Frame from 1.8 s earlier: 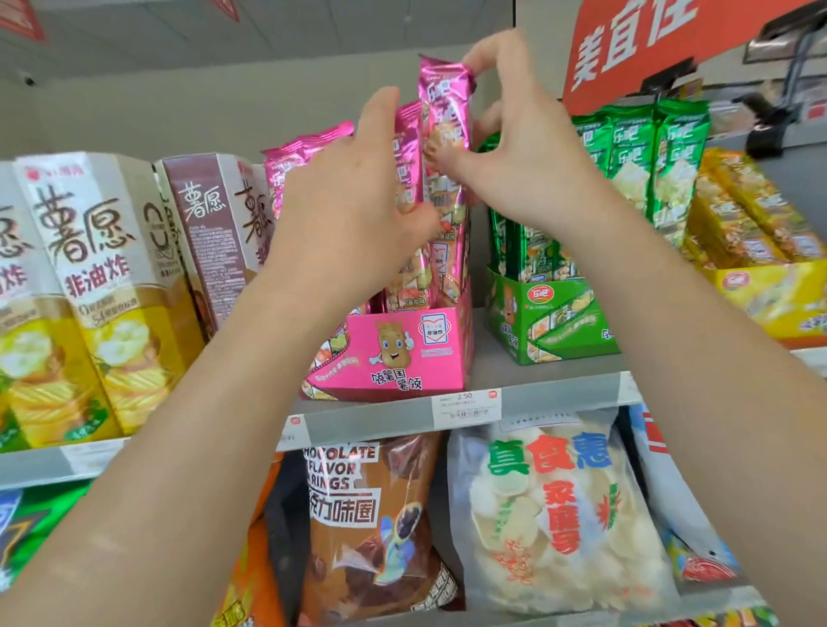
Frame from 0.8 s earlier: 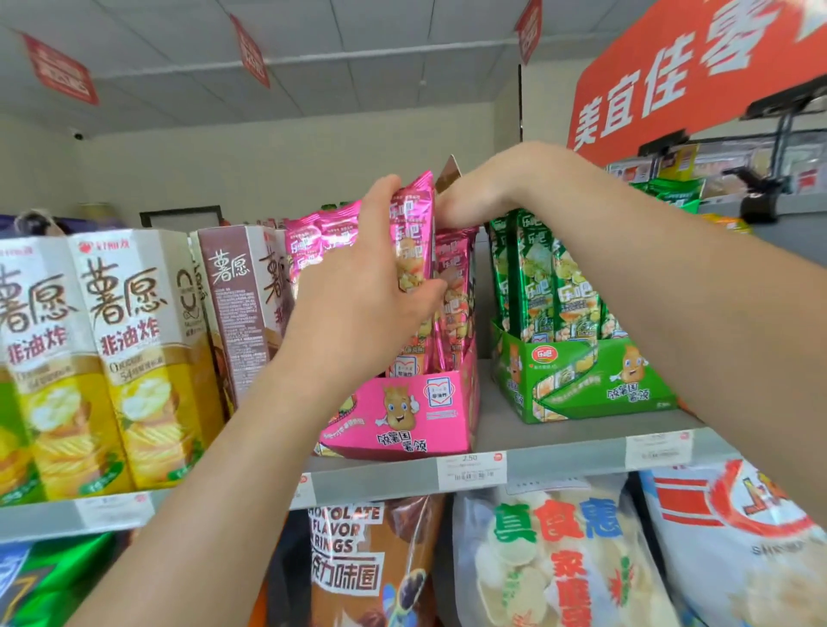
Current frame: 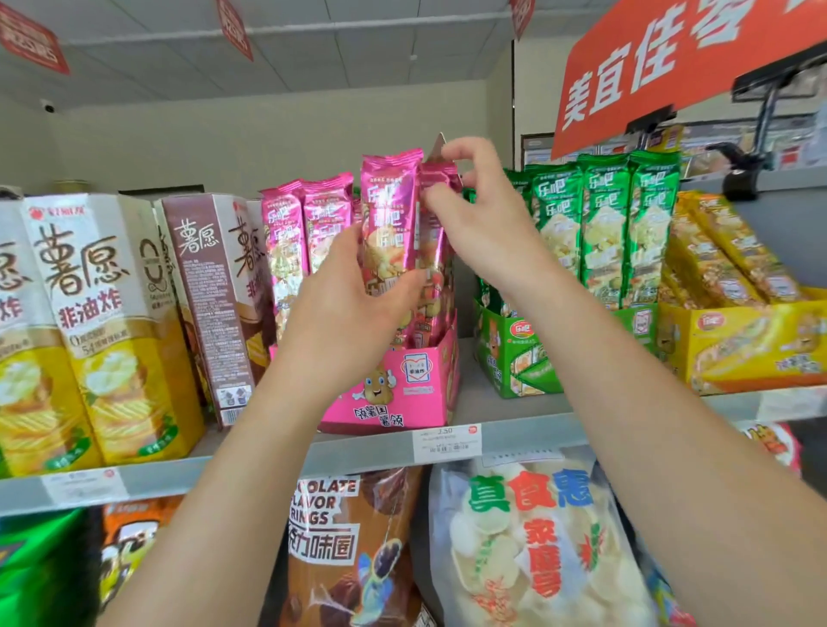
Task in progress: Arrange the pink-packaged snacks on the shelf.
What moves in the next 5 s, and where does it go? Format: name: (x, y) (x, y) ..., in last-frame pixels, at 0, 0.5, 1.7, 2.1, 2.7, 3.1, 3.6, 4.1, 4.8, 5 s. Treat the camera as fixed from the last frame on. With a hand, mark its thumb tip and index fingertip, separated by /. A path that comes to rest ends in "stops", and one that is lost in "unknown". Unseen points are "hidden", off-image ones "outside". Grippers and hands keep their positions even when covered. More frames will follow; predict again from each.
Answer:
pink snack packet: (390, 248) (440, 241) (441, 252) (450, 256) (443, 252) stops
pink snack packet: (328, 233) (328, 233) (328, 233) (328, 233) (372, 265) (341, 179) (335, 308) (324, 419) (511, 543) (567, 620)
left hand: (427, 268)/(379, 232) (462, 285)/(414, 242) (367, 248)/(362, 196) (420, 213)/(420, 196) (388, 215)/(382, 193) outside (301, 144)/(295, 174) (248, 265)/(290, 271) (468, 414)/(428, 375) (546, 530)/(521, 484)
right hand: (423, 183)/(423, 160) (408, 204)/(439, 190) (401, 268)/(455, 196) (421, 301)/(470, 204) (438, 307)/(440, 264) (438, 317)/(437, 290) (381, 413)/(373, 338) (351, 526)/(360, 441) outside/(544, 531) outside/(581, 603)

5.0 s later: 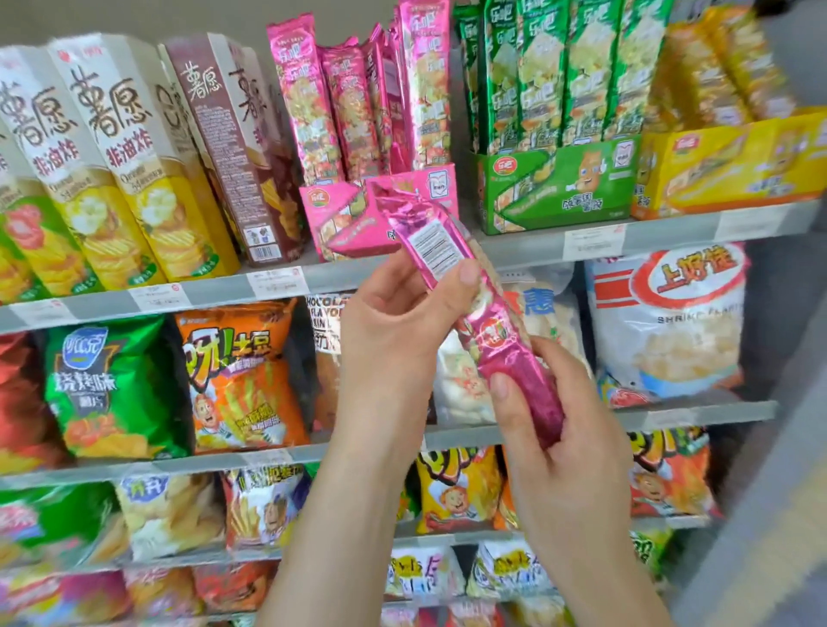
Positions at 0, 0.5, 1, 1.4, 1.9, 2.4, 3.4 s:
pink snack packet: (478, 313) (448, 322) (417, 231) (340, 204) (344, 203) (326, 177) outside
left hand: (476, 272)/(466, 252) (437, 287)/(450, 268) (453, 259)/(451, 230) (352, 189)/(366, 178) (329, 176)/(351, 172) (326, 161)/(356, 142) outside
right hand: (500, 376)/(509, 338) (540, 375)/(482, 380) (483, 285)/(450, 308) (416, 297)/(455, 252) (450, 293)/(441, 293) (366, 304)/(397, 237) (428, 80)/(440, 9)

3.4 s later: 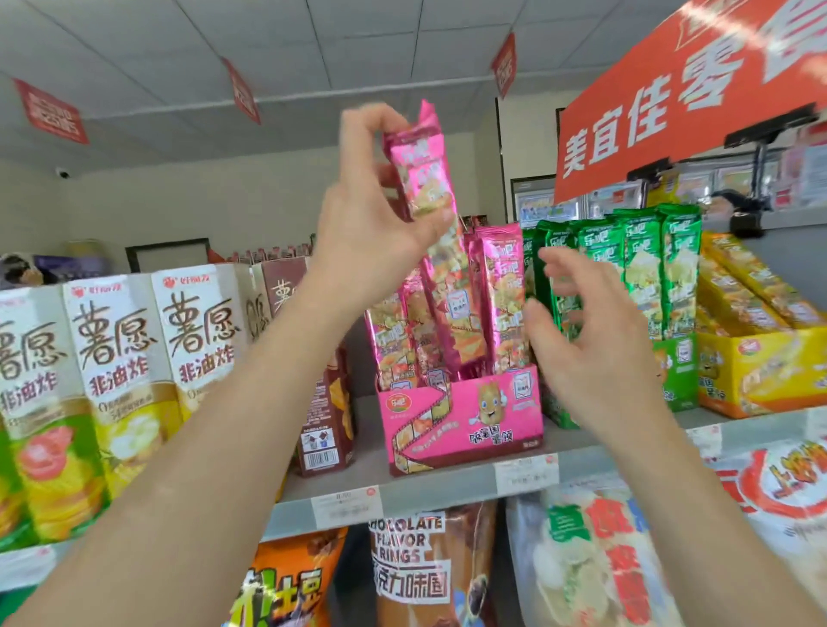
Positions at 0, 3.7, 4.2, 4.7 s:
pink snack packet: (442, 246) (450, 312) stops
pink snack packet: hidden (422, 412) (421, 449) (372, 418)
left hand: (452, 219)/(405, 139) (337, 246)/(370, 264) (399, 345)/(389, 302) (350, 334)/(377, 335)
right hand: (527, 302)/(537, 250) (476, 419)/(435, 476) unknown

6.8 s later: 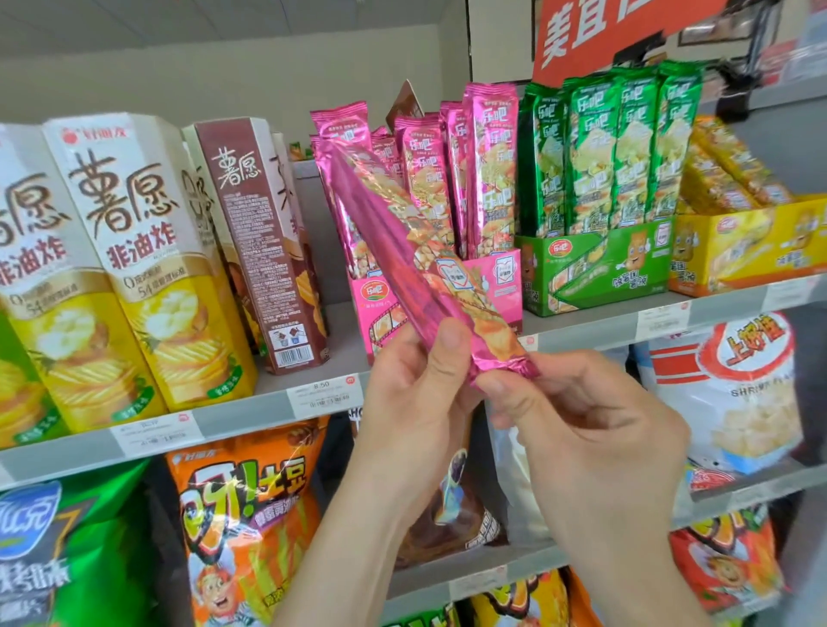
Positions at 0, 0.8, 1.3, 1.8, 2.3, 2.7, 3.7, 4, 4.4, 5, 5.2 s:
pink snack packet: (420, 265) (533, 255) (528, 301) (552, 293) outside (450, 119) (462, 193) (463, 192) (463, 191) (442, 186) (442, 186)
pink snack packet: hidden hidden hidden hidden hidden hidden (399, 223) (397, 220) (399, 167) outside outside
left hand: (473, 317)/(488, 327) (477, 362)/(512, 352) (487, 377)/(519, 338) (567, 413)/(519, 296) (394, 59)/(412, 43) (418, 144)/(412, 143) (388, 153)/(386, 140) (390, 168)/(387, 133) (397, 124)/(396, 62) outside outside
right hand: (470, 369)/(500, 355) (522, 297)/(555, 178) (557, 195)/(599, 132) (574, 167)/(569, 141) outside (439, 22)/outside (425, 110)/(426, 101) (445, 86)/(431, 101) (444, 90)/(444, 107) (455, 33)/outside (496, 61)/(515, 5)

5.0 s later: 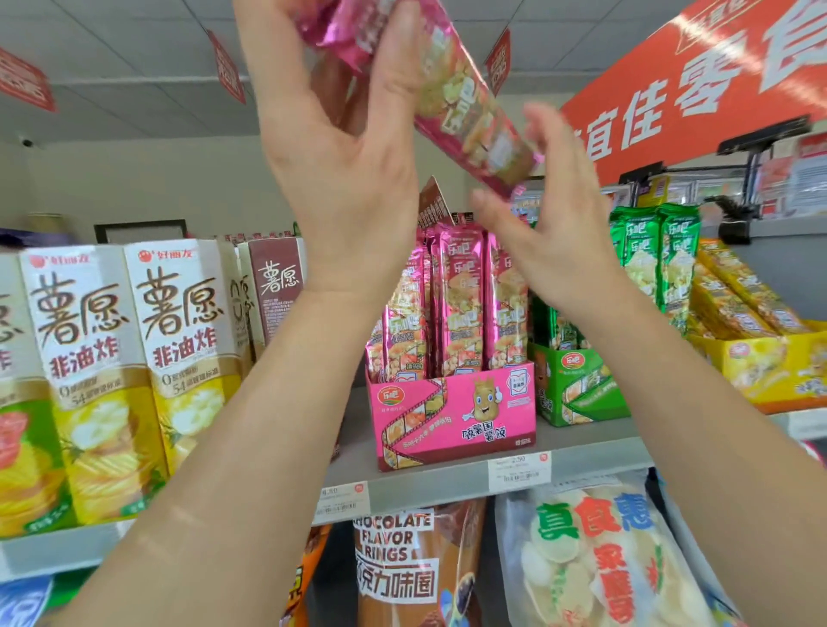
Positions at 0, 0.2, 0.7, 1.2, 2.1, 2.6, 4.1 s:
pink snack packet: (446, 90) (472, 131) (526, 277) (529, 317) (515, 298) (529, 279) (624, 362)
left hand: (400, 34)/outside (417, 71)/(389, 71) (467, 134)/(476, 170) (491, 173)/(511, 182) (518, 229)/(511, 227) (574, 289)/(564, 284) (587, 483)/(544, 403)
right hand: (478, 187)/(520, 111) (512, 210)/(529, 166) (533, 332)/(529, 315) (548, 358)/(517, 361) (528, 400)/(510, 362) (550, 422)/(528, 424) (663, 300)/(653, 297)

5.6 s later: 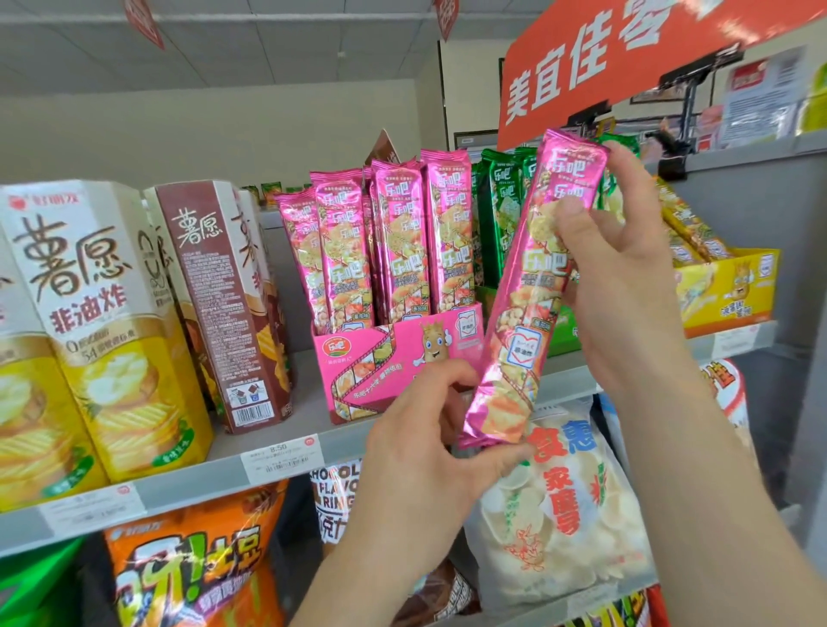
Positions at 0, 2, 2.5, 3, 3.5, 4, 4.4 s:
pink snack packet: (536, 291) hidden (401, 15) (389, 210) (382, 252) (386, 251) (388, 250)

